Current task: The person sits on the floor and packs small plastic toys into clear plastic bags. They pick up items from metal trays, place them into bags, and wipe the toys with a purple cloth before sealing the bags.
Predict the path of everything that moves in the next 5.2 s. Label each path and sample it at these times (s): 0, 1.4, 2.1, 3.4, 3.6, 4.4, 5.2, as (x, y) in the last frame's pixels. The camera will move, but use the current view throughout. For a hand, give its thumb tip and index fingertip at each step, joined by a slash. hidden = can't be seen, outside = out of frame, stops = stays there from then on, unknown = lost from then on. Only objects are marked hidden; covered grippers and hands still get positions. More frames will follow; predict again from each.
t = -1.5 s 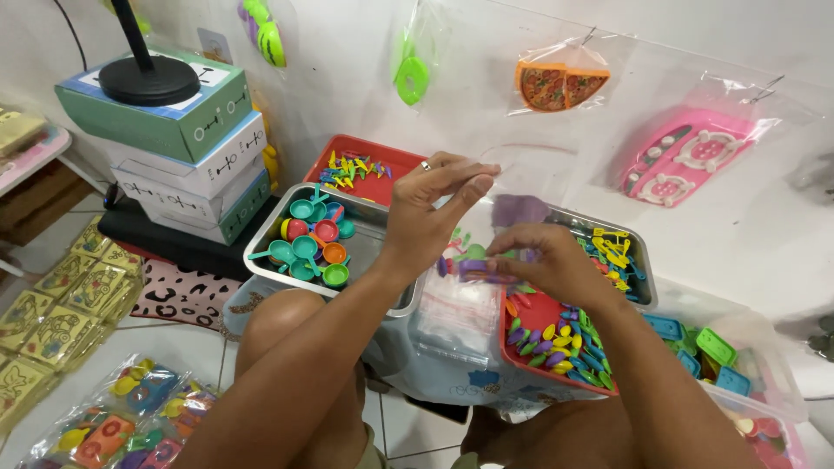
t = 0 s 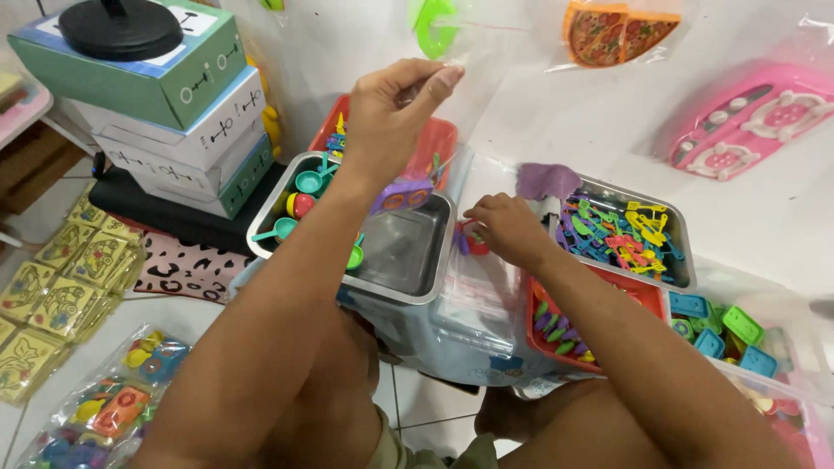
clear plastic bag with small toys: (430, 143) (497, 201) (505, 214) (506, 223) (506, 220) (518, 213) (513, 224)
red toy cutlery set: (474, 242) (558, 170) (549, 178) (643, 142) (624, 149) (559, 183) (488, 267)
purple toy stove: (403, 197) (471, 259) (469, 270) (467, 272) (465, 270) (470, 270) (477, 270)
left hand: (456, 73)/(461, 83) (520, 126)/(528, 126) (549, 187)/(550, 162) (561, 184)/(566, 163) (558, 180)/(564, 161) (562, 167)/(566, 151) (554, 151)/(567, 136)
right hand: (471, 226)/(464, 218) (580, 189)/(605, 141) (575, 171)/(586, 152) (689, 139)/(710, 134) (661, 146)/(685, 137) (611, 179)/(648, 115) (552, 220)/(571, 146)

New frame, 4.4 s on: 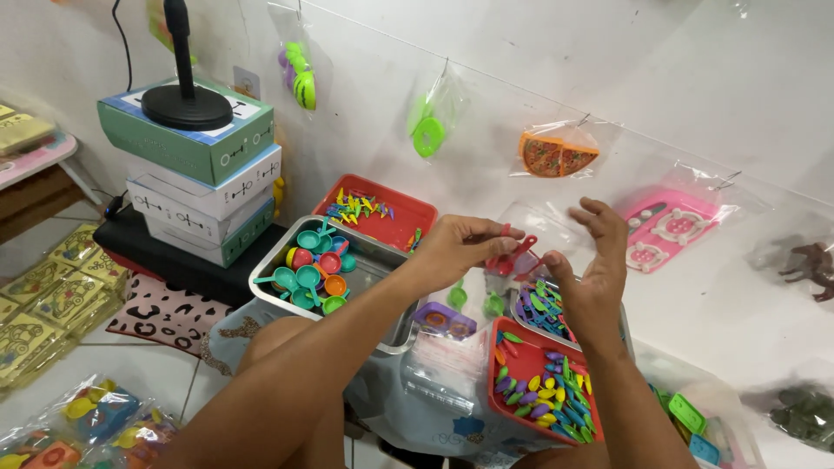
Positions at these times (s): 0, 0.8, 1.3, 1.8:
clear plastic bag with small toys: (485, 276) (480, 285) (516, 277) (538, 260)
red toy cutlery set: (516, 255) (459, 319) (511, 281) (522, 272)
purple toy stove: (444, 320) (450, 321) (496, 287) (504, 280)
left hand: (518, 243)/(521, 232) (511, 230)/(521, 221) (495, 309)/(504, 275) (515, 294)/(522, 260)
right hand: (548, 250)/(573, 212) (511, 284)/(526, 231) (563, 247)/(564, 239) (529, 263)/(536, 250)

